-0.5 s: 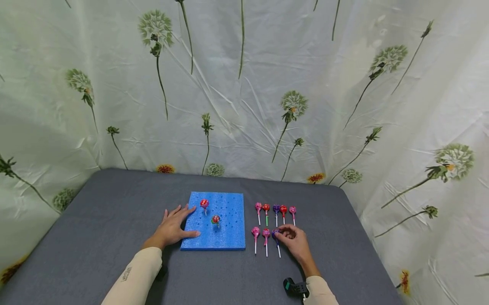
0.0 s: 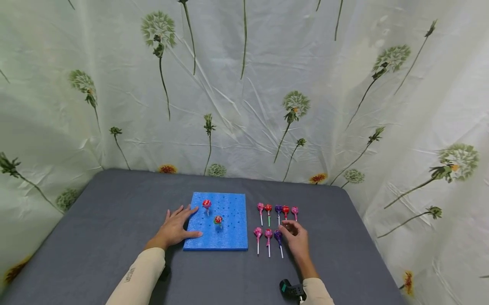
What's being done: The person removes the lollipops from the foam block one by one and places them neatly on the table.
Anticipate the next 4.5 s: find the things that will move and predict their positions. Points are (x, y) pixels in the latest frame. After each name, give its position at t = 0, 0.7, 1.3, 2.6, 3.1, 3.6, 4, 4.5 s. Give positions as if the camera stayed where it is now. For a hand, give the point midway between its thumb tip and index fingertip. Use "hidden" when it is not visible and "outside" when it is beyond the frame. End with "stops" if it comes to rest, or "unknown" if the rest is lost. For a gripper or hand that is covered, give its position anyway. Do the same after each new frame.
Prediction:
green and red lollipop: (219, 222) (219, 222) (219, 222) (219, 221) (221, 219) (230, 213) (242, 212) (254, 213)
right hand: (279, 226) (254, 217) (223, 218) (213, 222) (216, 219) (226, 213) (239, 211) (253, 213)

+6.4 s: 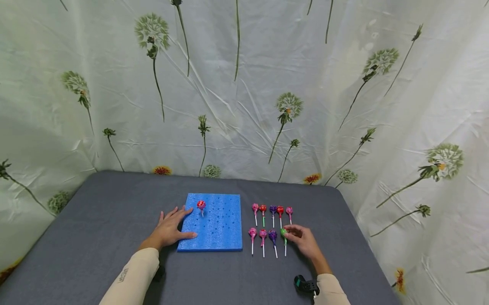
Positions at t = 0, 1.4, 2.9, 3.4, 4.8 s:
right hand: (282, 233) (279, 234) (218, 208) (198, 205) (206, 204)

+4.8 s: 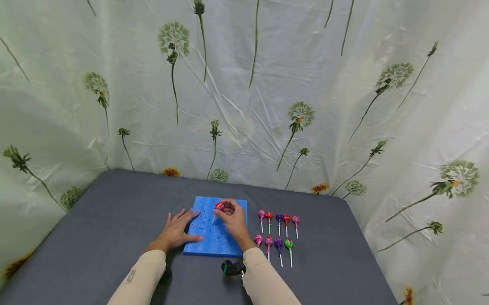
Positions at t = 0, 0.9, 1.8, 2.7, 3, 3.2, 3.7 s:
red and pink lollipop: (219, 208) (253, 213) (282, 224) (300, 242) (298, 245) (298, 246) hidden
right hand: (215, 208) (251, 212) (280, 222) (298, 239) stops

